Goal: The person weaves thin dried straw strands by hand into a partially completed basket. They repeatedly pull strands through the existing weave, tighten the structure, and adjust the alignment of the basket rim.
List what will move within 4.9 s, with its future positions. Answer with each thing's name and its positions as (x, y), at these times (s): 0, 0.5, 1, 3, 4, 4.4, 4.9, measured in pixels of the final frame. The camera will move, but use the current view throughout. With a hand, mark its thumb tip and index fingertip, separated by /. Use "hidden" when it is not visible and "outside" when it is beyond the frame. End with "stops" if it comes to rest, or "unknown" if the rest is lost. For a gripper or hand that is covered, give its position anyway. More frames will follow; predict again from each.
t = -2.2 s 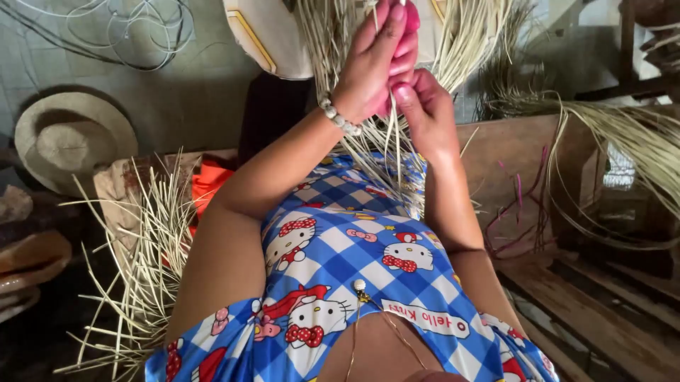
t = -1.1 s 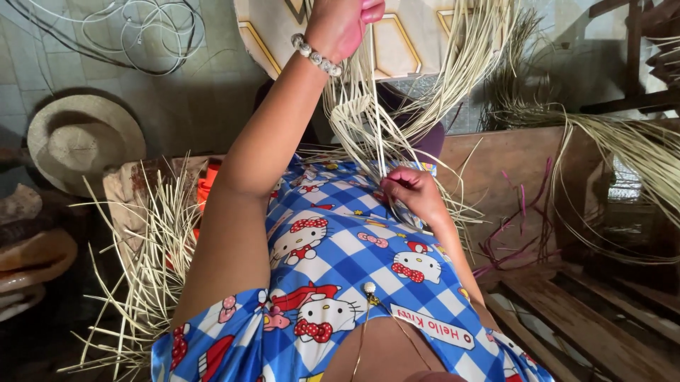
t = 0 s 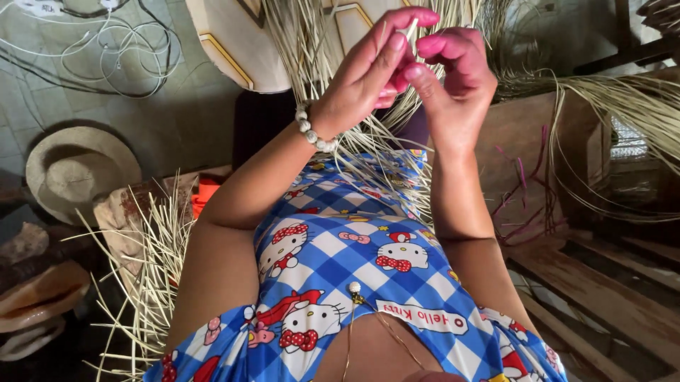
long thin straw strand: (410, 37) (400, 66) (366, 112) (367, 95) (375, 69) (383, 89) (433, 85)
left hand: (402, 40)/(437, 23) (394, 49)/(421, 56) (353, 21)/(346, 44) unknown
right hand: (410, 69)/(423, 47) outside (370, 136)/(359, 133) (373, 78)/(368, 79) (393, 51)/(394, 60) (414, 44)/(423, 41) (443, 79)/(437, 79)

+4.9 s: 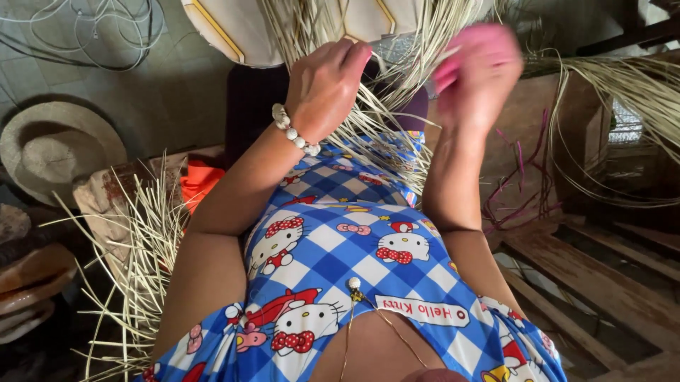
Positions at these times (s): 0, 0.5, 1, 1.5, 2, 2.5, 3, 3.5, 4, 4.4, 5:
partly woven straw basket: (367, 111) (367, 111) (367, 111) (367, 111) (367, 111) (367, 111) (367, 111) (308, 92) (288, 3) outside (289, 12)
long thin straw strand: (444, 56) (391, 65) (478, 88) (405, 49) (385, 60) (321, 46) (283, 83) (297, 92) (280, 14) (174, 95) (178, 109)
left hand: (354, 52)/(362, 55) (378, 68)/(380, 62) (374, 67)/(371, 73) (339, 65)/(340, 85) (372, 64)/(369, 71) (172, 32)/(175, 36) (220, 70)/(228, 59) (305, 96)/(304, 55) (298, 22)/outside (296, 10)/(293, 5) (302, 19)/(293, 18)
right hand: (455, 50)/(450, 49) (392, 68)/(385, 73) (385, 75)/(377, 59) (466, 38)/(456, 30) (381, 71)/(375, 58) (419, 60)/(408, 63) (346, 76)/(337, 75) (331, 84)/(323, 69) outside outside (311, 12)/(302, 12)

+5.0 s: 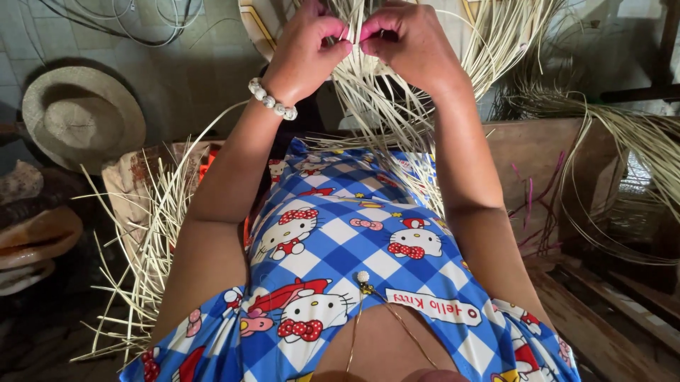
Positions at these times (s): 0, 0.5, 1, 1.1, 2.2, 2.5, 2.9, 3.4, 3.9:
partly woven straw basket: (359, 64) (361, 69) (367, 76) (368, 74) (379, 64) (383, 65) (400, 65) (398, 56) (400, 55)
long thin straw strand: (221, 115) (220, 113) (223, 113) (223, 113) (228, 124) (231, 121) stops
left hand: (352, 44)/(344, 42) (349, 46)/(341, 48) (352, 52)/(346, 55) (354, 49)/(347, 53) (371, 23)/(363, 33) (368, 20)/(362, 30) (370, 19)/(362, 28) (377, 20)/(361, 29) (381, 13)/(359, 29)
right hand: (365, 44)/(357, 44) (358, 46)/(359, 43) (360, 54)/(364, 44) (366, 51)/(370, 34) (377, 47)/(383, 47) (382, 48)/(378, 53) (396, 27)/(401, 19) (389, 17)/(391, 17) (386, 13)/(395, 9)

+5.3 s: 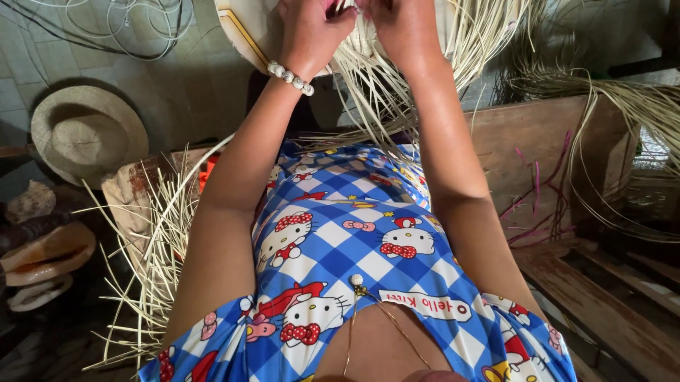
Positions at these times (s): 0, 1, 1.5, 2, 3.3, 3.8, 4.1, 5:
partly woven straw basket: (363, 45) (350, 48) (358, 43) (358, 41) (367, 38) (352, 53) (362, 55) (352, 41)
long thin straw strand: (218, 146) (217, 145) (215, 143) (212, 134) (216, 142) (218, 139) (215, 110) (476, 133)

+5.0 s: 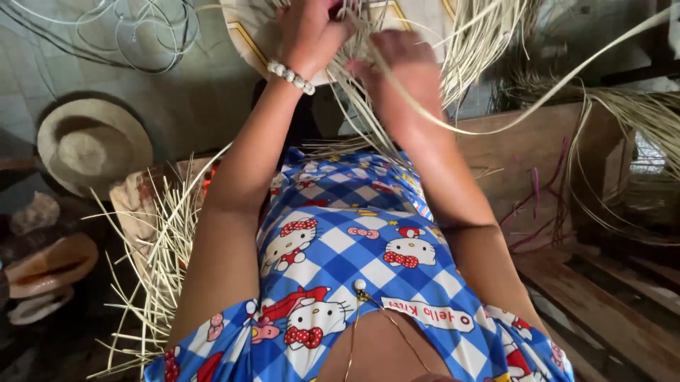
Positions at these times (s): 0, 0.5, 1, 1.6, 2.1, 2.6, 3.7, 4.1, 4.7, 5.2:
partly woven straw basket: (356, 48) (357, 50) (351, 51) (341, 62) (337, 68) (347, 71) (349, 68) (362, 56) (348, 64) (364, 57)
long thin straw strand: (478, 133) (379, 115) (286, 99) (208, 139) (209, 126) (208, 125) (357, 43) (497, 59) (343, 45) (223, 179)
right hand: (362, 62)/(384, 34) (370, 77)/(365, 86) (353, 79)/(366, 84) (344, 61)/(345, 58) (338, 68)/(340, 76) (343, 43)/(341, 48) (359, 53)/(364, 57) (481, 102)/(438, 84) (345, 78)/(341, 78) (363, 156)/(360, 160)

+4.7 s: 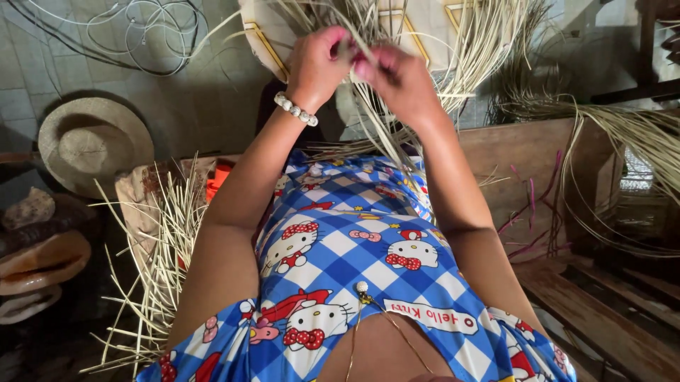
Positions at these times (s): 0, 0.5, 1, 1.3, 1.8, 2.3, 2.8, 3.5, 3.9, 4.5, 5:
partly woven straw basket: (361, 64) (375, 59) (375, 56) (368, 56) (371, 66) (367, 71) (371, 75) stops
long thin straw strand: (359, 45) (231, 174) (243, 154) stops
left hand: (356, 48)/(359, 43) (356, 43)/(359, 47) (360, 51)/(361, 51) (358, 53)/(361, 52) (362, 55)/(362, 51) (362, 53)/(364, 61) (367, 57)/(366, 58) (364, 58)/(363, 58) (359, 56)/(354, 58) (359, 54)/(357, 57) (358, 52)/(350, 67)
right hand: (361, 73)/(356, 76) (370, 156)/(367, 161) (370, 70)/(359, 82) (385, 39)/(369, 76) (373, 59)/(370, 47) (368, 80)/(369, 72) (383, 68)/(383, 67) (374, 68)/(370, 73) (368, 53)/(365, 52) (365, 39)/(371, 49) (374, 58)/(373, 53)

